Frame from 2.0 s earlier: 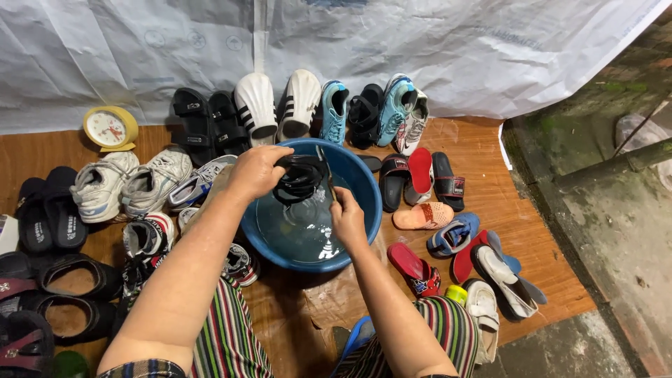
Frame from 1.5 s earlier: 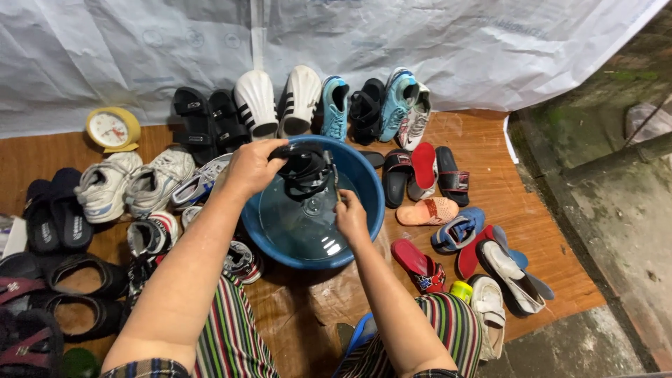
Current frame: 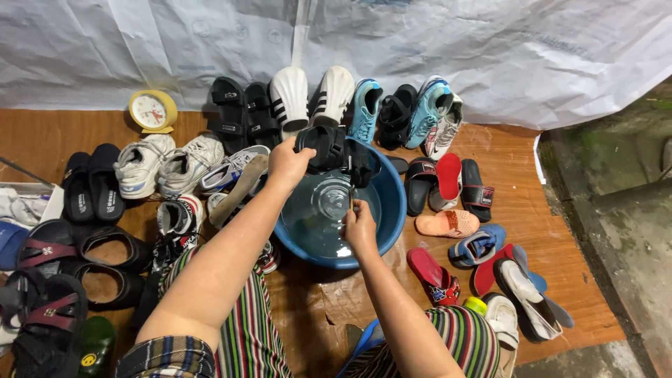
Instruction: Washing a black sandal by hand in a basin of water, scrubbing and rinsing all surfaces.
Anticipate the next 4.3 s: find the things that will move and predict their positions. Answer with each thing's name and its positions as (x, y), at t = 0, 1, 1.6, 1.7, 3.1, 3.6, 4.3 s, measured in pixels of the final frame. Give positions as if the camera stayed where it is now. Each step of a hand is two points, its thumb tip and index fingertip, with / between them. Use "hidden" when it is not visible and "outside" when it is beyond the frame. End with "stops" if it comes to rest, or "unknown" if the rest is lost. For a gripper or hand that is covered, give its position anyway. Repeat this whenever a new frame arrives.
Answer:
black strap sandal: (334, 153) (330, 160) (321, 150) (320, 148) (301, 155) (319, 156) (345, 162)
thin dark scrubbing brush: (351, 187) (340, 200) (377, 180) (369, 183) (318, 237) (359, 199) (339, 191)
left hand: (314, 150)/(299, 143) (312, 155)/(303, 140) (295, 138)/(288, 131) (289, 134)/(283, 129) (271, 133)/(268, 137) (298, 150)/(290, 146) (331, 165)/(311, 141)
right hand: (350, 211)/(350, 204) (332, 218)/(337, 210) (370, 204)/(372, 200) (368, 208)/(368, 203) (337, 240)/(336, 246) (377, 214)/(369, 208) (340, 215)/(338, 191)

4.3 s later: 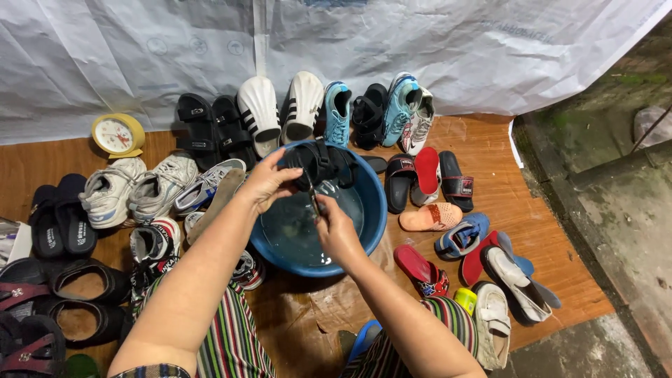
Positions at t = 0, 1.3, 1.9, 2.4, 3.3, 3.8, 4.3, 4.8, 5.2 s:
thin dark scrubbing brush: (314, 196) (315, 196) (314, 200) (313, 200) (321, 197) (331, 193) (328, 196) (329, 193) (331, 191)
left hand: (305, 170)/(283, 148) (308, 190)/(290, 161) (306, 188)/(289, 160) (301, 188)/(281, 159) (273, 153)/(274, 152) (280, 156)/(278, 152) (296, 169)/(290, 164) (289, 179)/(289, 172) (291, 181)/(291, 171)
right hand: (317, 220)/(313, 196) (315, 219)/(318, 200) (308, 225)/(312, 205) (312, 227)/(316, 209) (332, 215)/(324, 198) (334, 216)/(331, 198) (329, 215)/(328, 197) (330, 209)/(329, 191) (330, 210)/(332, 193)

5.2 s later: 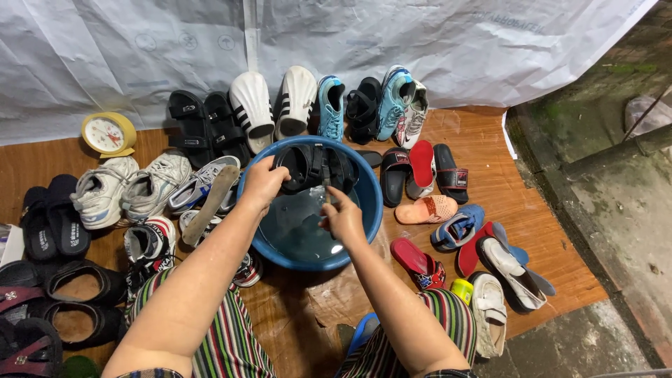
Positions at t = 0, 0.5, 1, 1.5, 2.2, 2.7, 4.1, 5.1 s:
black strap sandal: (315, 168) (303, 160) (297, 158) (299, 163) (285, 157) (277, 158) (317, 175) (319, 194)
thin dark scrubbing brush: (327, 187) (329, 188) (333, 189) (336, 185) (339, 181) hidden (311, 193) (294, 170)
left hand: (287, 178)/(286, 168) (274, 167)/(273, 156) (266, 155)/(263, 147) (273, 157)/(269, 154) (260, 154)/(254, 146) (257, 150)/(245, 145) (299, 170)/(292, 168) (307, 191)/(306, 181)
right hand: (326, 206)/(328, 189) (329, 205)/(331, 188) (337, 204)/(332, 188) (335, 201)/(333, 190) (349, 201)/(346, 195) (341, 235)/(343, 239) (315, 222)/(312, 195) (308, 207)/(307, 200)

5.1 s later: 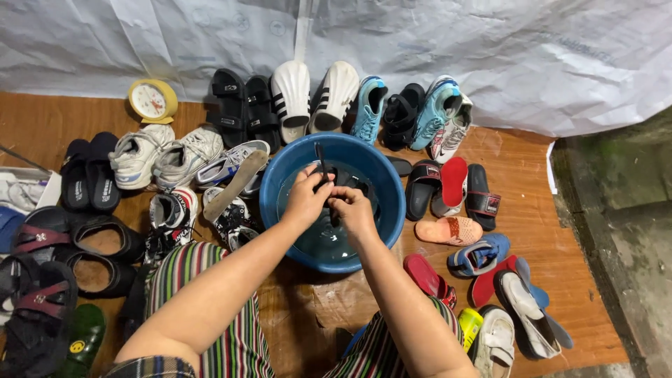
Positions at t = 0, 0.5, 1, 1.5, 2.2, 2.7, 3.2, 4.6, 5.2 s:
black strap sandal: (342, 191) (362, 193) (363, 176) (371, 178) (364, 187) (364, 189) (371, 187) (392, 174) (377, 183)
thin dark scrubbing brush: (321, 164) (315, 150) (353, 179) (350, 190) (355, 193) (360, 178) (360, 177) (325, 154) (379, 208)
left hand: (331, 186)/(331, 177) (309, 183)/(308, 168) (334, 196)/(337, 185) (339, 201)/(345, 191) (345, 202)/(347, 196) (336, 193)/(340, 188) (338, 193)/(339, 188) (317, 179)/(316, 175) (361, 215)/(373, 204)
right hand: (330, 203)/(330, 195) (365, 184)/(391, 175) (384, 180)/(378, 181) (392, 176)/(382, 180) (390, 181)/(383, 182) (388, 182)/(383, 183) (391, 182)/(387, 184) (407, 182)/(402, 184) (396, 183)/(391, 186)

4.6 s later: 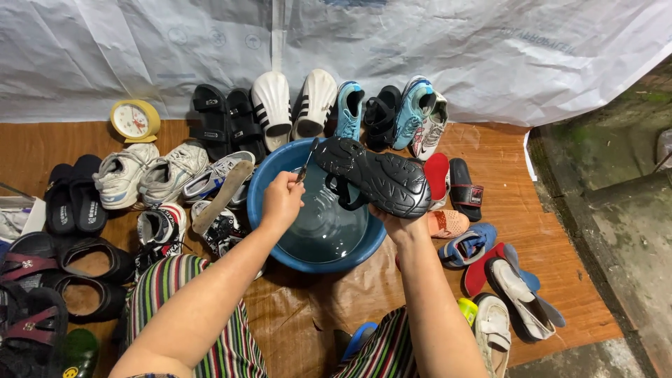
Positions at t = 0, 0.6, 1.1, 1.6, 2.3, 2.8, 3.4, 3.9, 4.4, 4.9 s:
black strap sandal: (373, 175) (359, 186) (351, 191) (356, 184) (372, 181) (370, 182) (366, 183) (363, 185) (361, 184) (357, 187)
thin dark scrubbing brush: (307, 161) (362, 210) (358, 202) (356, 206) (337, 187) (321, 177) (337, 196) (344, 203) (357, 213) (357, 212)
left hand: (300, 186)/(299, 183) (344, 219)/(356, 207) (339, 213)/(350, 203) (338, 215)/(349, 203) (317, 197)/(325, 187) (305, 195)/(309, 189) (324, 205)/(332, 195) (328, 213)/(339, 202) (344, 220)/(355, 209) (340, 220)/(351, 208)
right hand: (389, 182)/(383, 184) (377, 184)/(373, 187) (370, 186)/(368, 188) (379, 181)/(374, 184) (394, 179)/(385, 183) (394, 178)/(385, 184) (392, 178)/(380, 185) (390, 175)/(382, 184) (395, 175)/(385, 185) (381, 180)/(377, 186)

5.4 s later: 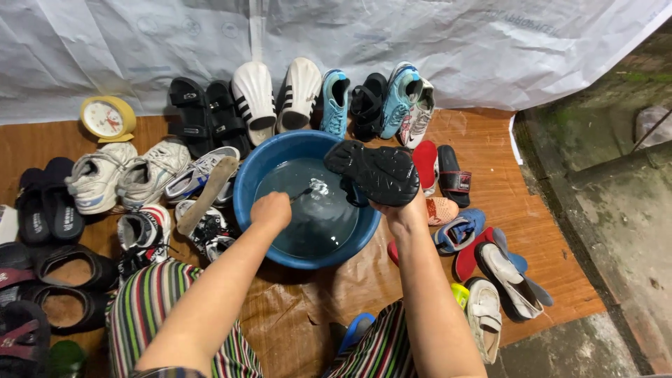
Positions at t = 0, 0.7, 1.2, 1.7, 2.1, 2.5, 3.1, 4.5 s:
black strap sandal: (373, 172) (367, 170) (351, 185) (346, 192) (346, 193) (348, 191) (348, 191) (353, 185)
thin dark scrubbing brush: (301, 194) (325, 190) (349, 186) (353, 198) (354, 209) (352, 206) (343, 187) (329, 188)
left hand: (280, 205)/(282, 206) (270, 189)/(267, 187) (327, 198)/(330, 191) (323, 210)/(324, 205) (330, 216)/(331, 213) (328, 215)/(328, 210) (325, 205)/(324, 198) (316, 209)/(317, 204)
right hand: (396, 168)/(392, 171) (399, 165)/(390, 170) (366, 177)/(367, 176) (367, 184)/(366, 181) (367, 181)/(360, 183) (367, 180)/(360, 186) (369, 181)/(363, 182) (369, 179)/(366, 184)

